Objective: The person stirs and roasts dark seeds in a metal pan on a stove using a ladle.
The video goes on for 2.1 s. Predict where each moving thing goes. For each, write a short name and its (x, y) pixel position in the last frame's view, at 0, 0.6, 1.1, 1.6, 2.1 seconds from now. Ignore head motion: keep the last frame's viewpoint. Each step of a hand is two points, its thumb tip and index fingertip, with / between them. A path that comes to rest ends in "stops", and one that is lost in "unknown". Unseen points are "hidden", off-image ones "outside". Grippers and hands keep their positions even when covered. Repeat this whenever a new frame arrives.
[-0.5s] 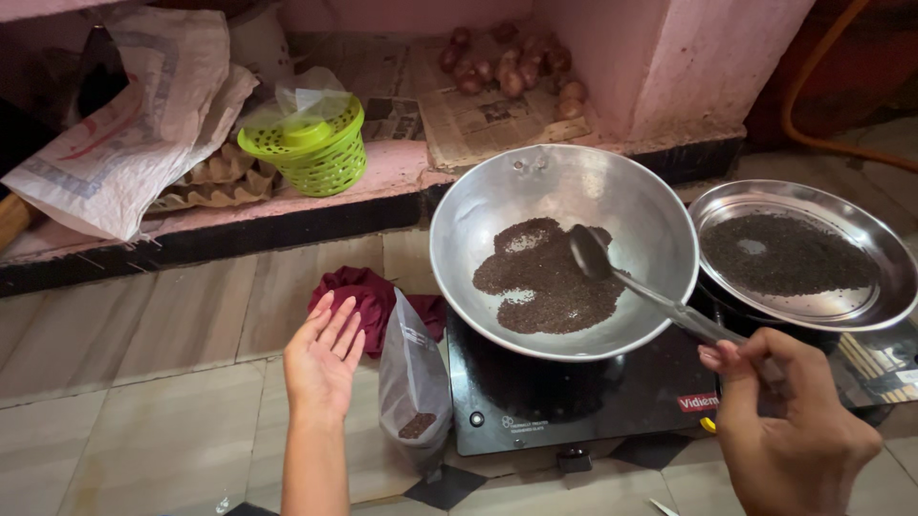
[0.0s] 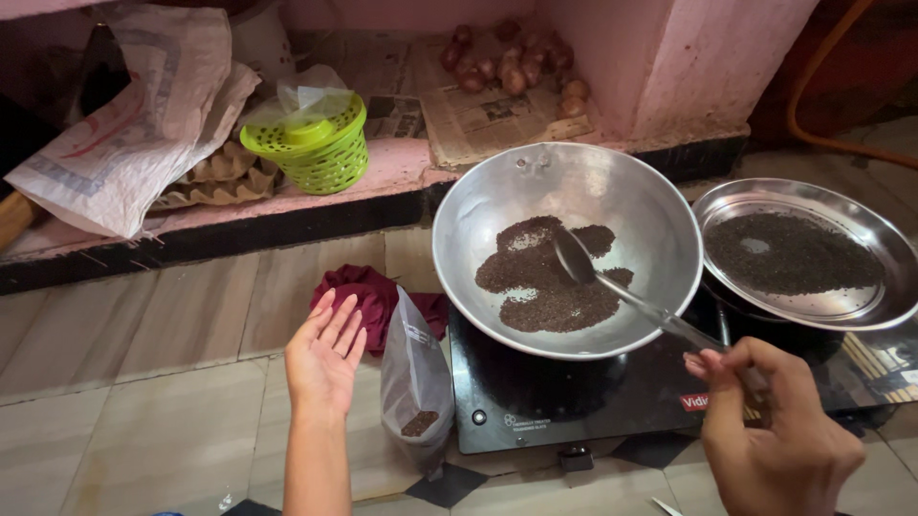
long metal ladle: (650, 310) (645, 317) (654, 315) (663, 310) (670, 306)
right hand: (724, 360)/(735, 352) (711, 369)/(717, 364) (708, 365)/(717, 361) (718, 363)/(725, 359) (726, 359)/(735, 357)

